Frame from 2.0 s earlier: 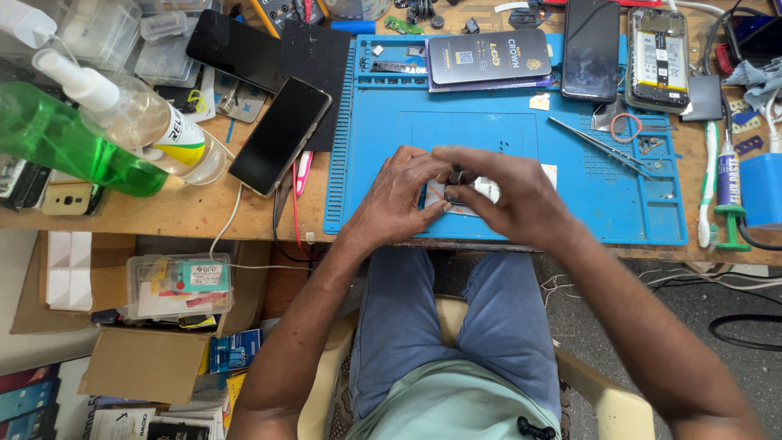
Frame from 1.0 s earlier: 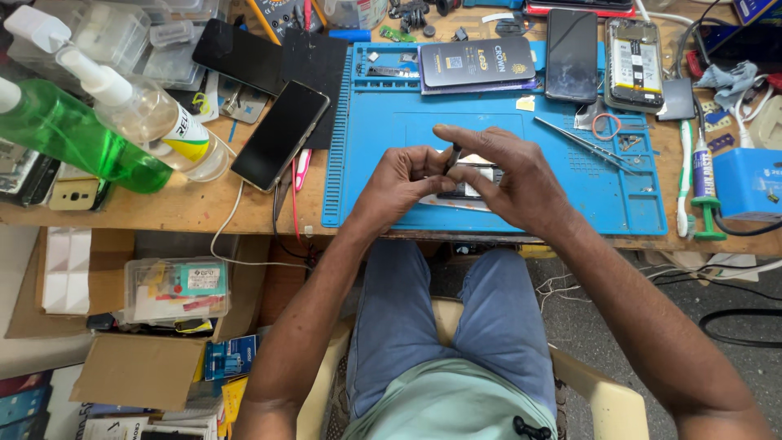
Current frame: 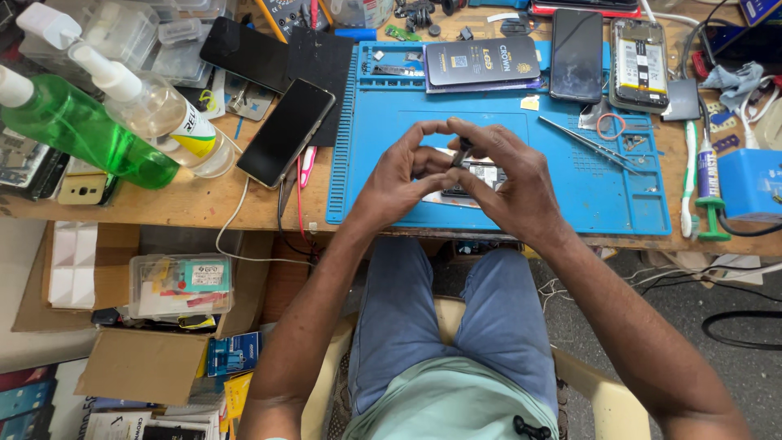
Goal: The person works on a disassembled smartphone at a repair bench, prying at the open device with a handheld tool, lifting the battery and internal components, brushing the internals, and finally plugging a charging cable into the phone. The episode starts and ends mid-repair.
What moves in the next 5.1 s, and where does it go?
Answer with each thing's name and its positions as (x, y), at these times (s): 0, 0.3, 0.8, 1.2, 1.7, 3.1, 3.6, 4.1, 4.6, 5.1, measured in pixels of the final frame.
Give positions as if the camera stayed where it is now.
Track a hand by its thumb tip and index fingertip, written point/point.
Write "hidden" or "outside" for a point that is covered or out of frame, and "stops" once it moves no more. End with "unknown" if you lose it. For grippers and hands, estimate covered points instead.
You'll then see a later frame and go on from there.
black smartphone with open back: (474, 180) (474, 180) (474, 180) (474, 180) (474, 180) (498, 173) (497, 179) (493, 183) stops
black precision screwdriver: (459, 155) (462, 154) (462, 150) (473, 145) (546, 112) (584, 167) (572, 161) (558, 148) (563, 136) (593, 126)
left hand: (457, 180)/(453, 130) (455, 178)/(455, 126) (454, 188)/(455, 142) (438, 191)/(449, 166) (482, 153)/(482, 152) (463, 202)/(478, 153) (506, 212)/(509, 160) (504, 211)/(512, 170) (541, 164)/(550, 115) (527, 168)/(523, 161)
right hand: (454, 177)/(453, 120) (452, 176)/(455, 114) (456, 172)/(462, 103) (462, 169)/(489, 90) (527, 131)/(607, 64) (569, 173)/(635, 143) (556, 170)/(609, 131) (543, 158)/(585, 114) (540, 156)/(573, 92) (573, 135)/(651, 69)

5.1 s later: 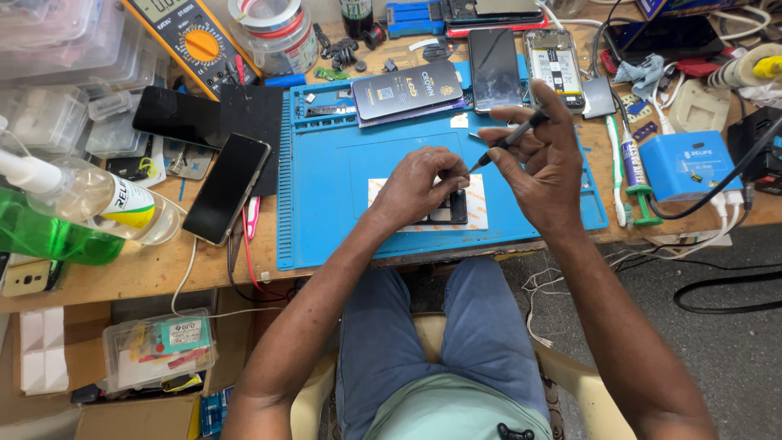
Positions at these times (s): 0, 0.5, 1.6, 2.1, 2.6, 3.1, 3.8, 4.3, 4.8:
black smartphone with open back: (434, 209) (436, 206) (385, 77) (387, 78) (388, 79) (389, 78) (396, 91) (433, 111) (435, 113)
black precision screwdriver: (510, 139) (522, 169) (508, 173) stops
flat metal pry tool with yellow band: hidden hidden hidden hidden outside outside (555, 159) (535, 74) (511, 67)
left hand: (463, 184)/(459, 178) (430, 220)/(436, 186) (380, 53)/(377, 45) (380, 52)/(376, 31) (380, 54)/(382, 45) (378, 53)/(381, 42) (397, 62)/(394, 54) (440, 83)/(440, 76) (442, 86)/(440, 79)
right hand: (492, 151)/(540, 85) (505, 192)/(497, 155) (652, 61)/(654, 48) (533, 102)/(572, 69) outside outside (552, 171)/(563, 153) (494, 84)/(497, 70) (471, 77)/(474, 62)

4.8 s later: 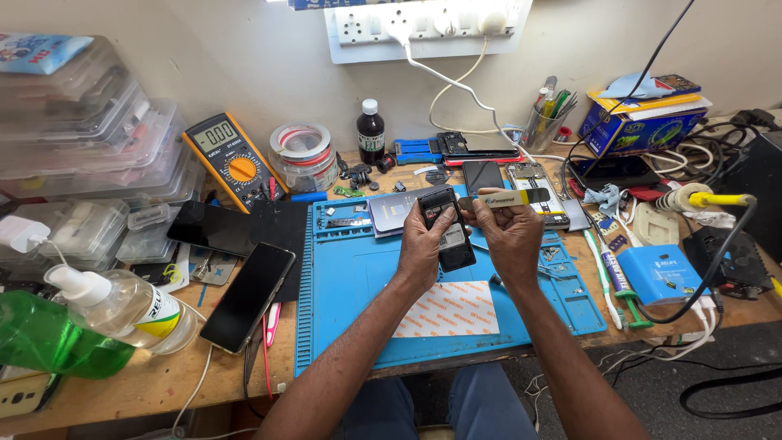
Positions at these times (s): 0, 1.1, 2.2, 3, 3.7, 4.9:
flat metal pry tool with yellow band: (510, 198) (494, 218) (484, 226) (510, 217) (473, 239) (468, 247)
left hand: (451, 209)/(448, 203) (449, 211)/(443, 202) (454, 213)/(446, 207) (450, 216)/(442, 203) (443, 212)/(434, 205) (439, 215)/(428, 207)
right hand: (477, 204)/(478, 192) (461, 212)/(467, 200) (460, 216)/(465, 207) (474, 216)/(475, 210) (458, 229)/(461, 221) (452, 233)/(454, 225)

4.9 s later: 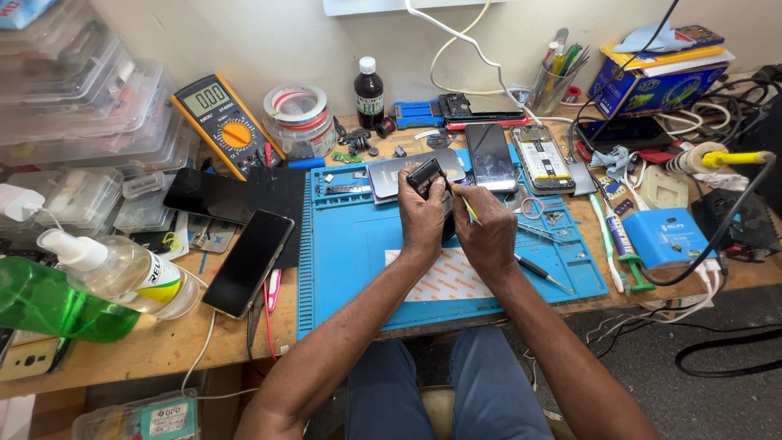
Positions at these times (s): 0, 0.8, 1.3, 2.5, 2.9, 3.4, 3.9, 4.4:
black smartphone with open back: (435, 198) (435, 197) (430, 192) (425, 191) (424, 189) (426, 191) (428, 189) (430, 168)
flat metal pry tool with yellow band: (470, 210) (494, 188) (503, 191) (491, 211) (496, 210) (497, 206) (502, 194) (514, 168)
left hand: (441, 179)/(429, 171) (440, 176)/(431, 167) (432, 171)/(423, 163) (426, 168)/(414, 158) (425, 167)/(413, 157) (431, 170)/(417, 158) (430, 169)/(417, 153) (424, 160)/(408, 141)
right hand: (454, 196)/(457, 188) (457, 193)/(465, 188) (466, 200)/(472, 192) (460, 203)/(464, 197) (460, 205)/(466, 198) (460, 205)/(467, 200) (470, 202)/(472, 195) (471, 180)/(478, 169)

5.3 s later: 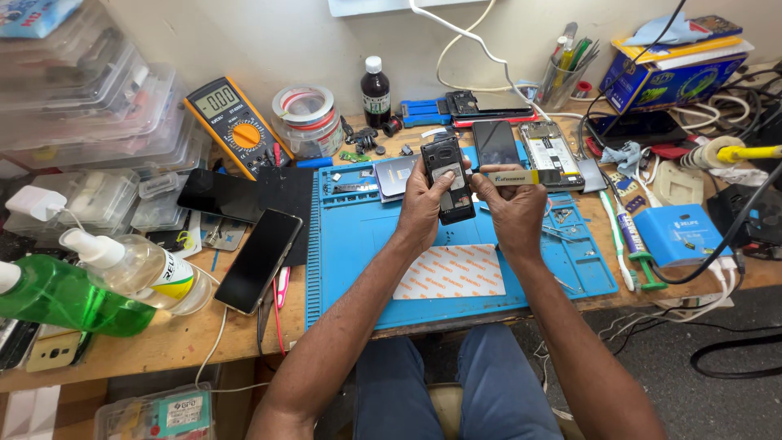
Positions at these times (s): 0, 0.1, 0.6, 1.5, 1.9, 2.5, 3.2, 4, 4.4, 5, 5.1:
flat metal pry tool with yellow band: (513, 177) (513, 179) (500, 186) (481, 195) (518, 171) (514, 192) (485, 210) (516, 196) (514, 195) (510, 190) (519, 181)
left hand: (452, 172)/(451, 153) (453, 174)/(451, 154) (453, 177)/(448, 159) (453, 184)/(447, 169) (458, 181)/(452, 165) (444, 172)/(438, 154) (445, 175)/(438, 161) (442, 172)/(436, 156) (444, 172)/(437, 156) (448, 176)/(440, 161) (450, 177)/(443, 160)
right hand: (475, 177)/(480, 170) (475, 179)/(480, 173) (469, 179)/(474, 174) (466, 183)/(472, 178) (481, 177)/(482, 170) (475, 195)/(481, 189) (471, 198)/(476, 193) (474, 192)/(482, 187) (473, 192)/(481, 188) (473, 191)/(474, 184) (475, 190)/(475, 182)

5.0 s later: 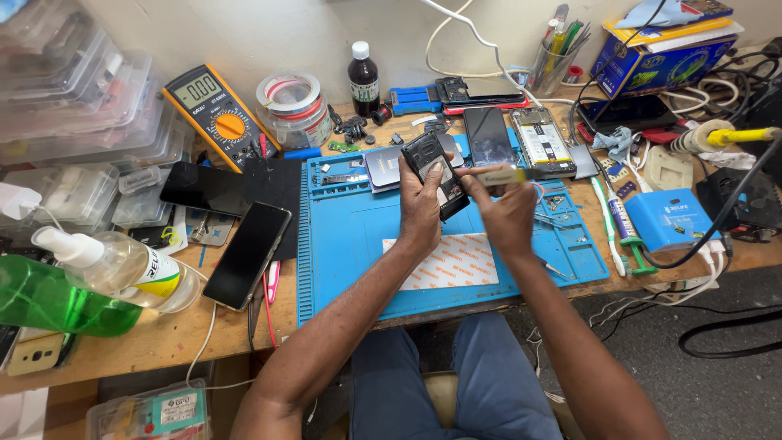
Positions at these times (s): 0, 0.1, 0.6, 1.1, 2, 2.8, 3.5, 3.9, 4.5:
black smartphone with open back: (435, 176) (437, 177) (435, 175) (428, 171) (429, 170) (448, 175) (443, 176) (451, 178) (460, 188)
flat metal pry tool with yellow band: (502, 177) (511, 168) (498, 181) (493, 192) (496, 197) (521, 151) (484, 166) (524, 145) (510, 160)
left hand: (439, 164)/(431, 149) (441, 165)/(434, 148) (438, 162)/(431, 147) (430, 158)/(423, 145) (431, 158)/(427, 145) (451, 163)/(446, 143) (452, 166)/(445, 153) (455, 167)/(452, 150) (467, 173)/(467, 158)
right hand: (465, 179)/(466, 172) (466, 178)/(466, 169) (463, 176)/(470, 170) (463, 188)/(469, 181) (464, 191)/(469, 187) (474, 151)/(476, 142) (458, 151)/(464, 143) (475, 148)/(476, 143) (475, 162)/(473, 143)

